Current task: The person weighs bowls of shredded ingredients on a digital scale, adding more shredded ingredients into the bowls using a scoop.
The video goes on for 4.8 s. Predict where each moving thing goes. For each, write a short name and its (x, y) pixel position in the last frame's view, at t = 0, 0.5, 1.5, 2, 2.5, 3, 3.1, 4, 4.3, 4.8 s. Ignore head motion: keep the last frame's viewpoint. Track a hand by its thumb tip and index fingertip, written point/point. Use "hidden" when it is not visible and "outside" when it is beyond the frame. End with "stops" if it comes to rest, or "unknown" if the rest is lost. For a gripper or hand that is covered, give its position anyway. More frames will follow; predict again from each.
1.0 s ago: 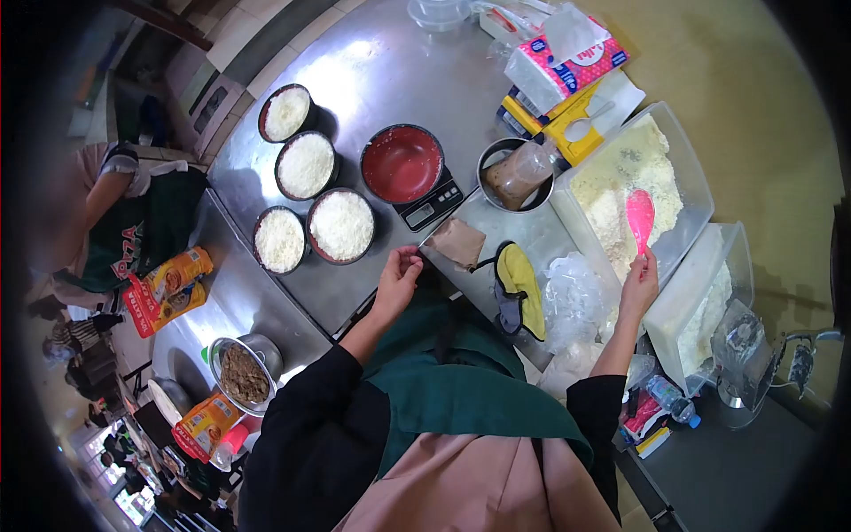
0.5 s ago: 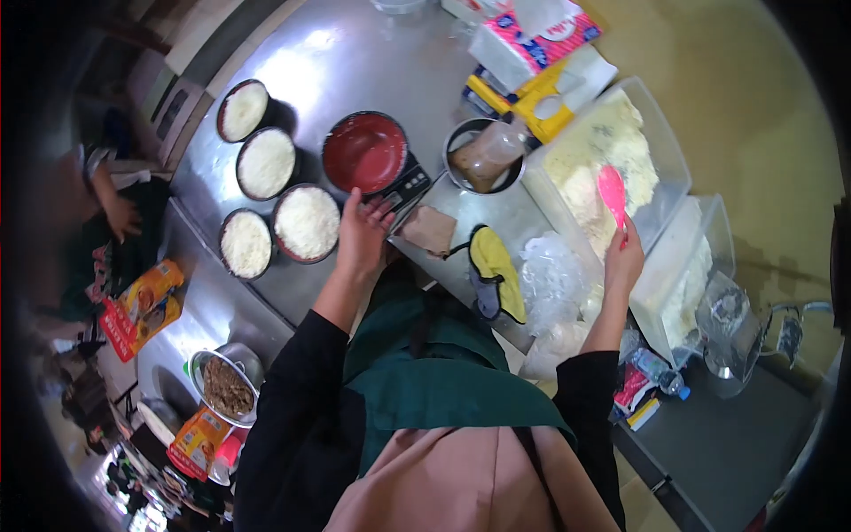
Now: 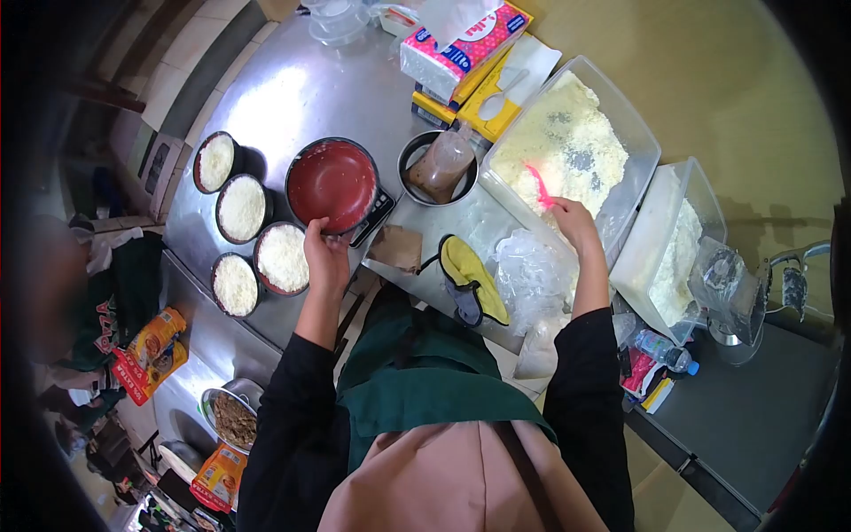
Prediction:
red and black bowl: (331, 186) (485, 151) (483, 138) (326, 181) (330, 187) stops
pink plastic scoop: (540, 188) (584, 176) (598, 168) (569, 183) (564, 181) (563, 183) (562, 183) (556, 178) (571, 178) (479, 144)
left hand: (325, 220)/(328, 211) (466, 172)/(439, 148) (448, 146)/(459, 147) (312, 206)/(322, 202) (319, 211)/(328, 206) (328, 250)/(337, 245) (357, 279)/(366, 270) (357, 331)/(356, 328) (350, 337)/(350, 335) (349, 340)/(351, 339)
right hand: (555, 207)/(548, 201) (602, 208)/(593, 202) (622, 210)/(621, 192) (584, 214)/(586, 200) (581, 214)/(583, 201) (579, 214)/(580, 202) (579, 213)/(580, 198) (574, 202)/(567, 197) (586, 206)/(580, 199) (512, 185)/(503, 171)

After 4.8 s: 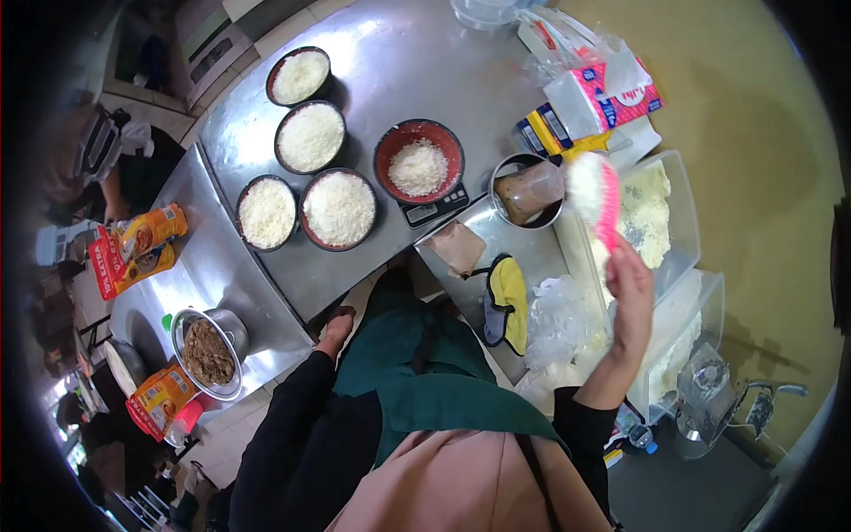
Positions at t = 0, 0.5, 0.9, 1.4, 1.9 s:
pink plastic scoop: (601, 199) (432, 159) (526, 173) (625, 254) (633, 259)
right hand: (616, 250)/(608, 231) (463, 200)/(457, 167) (546, 221)/(538, 201) (631, 282)/(635, 267) (636, 289)/(635, 280)

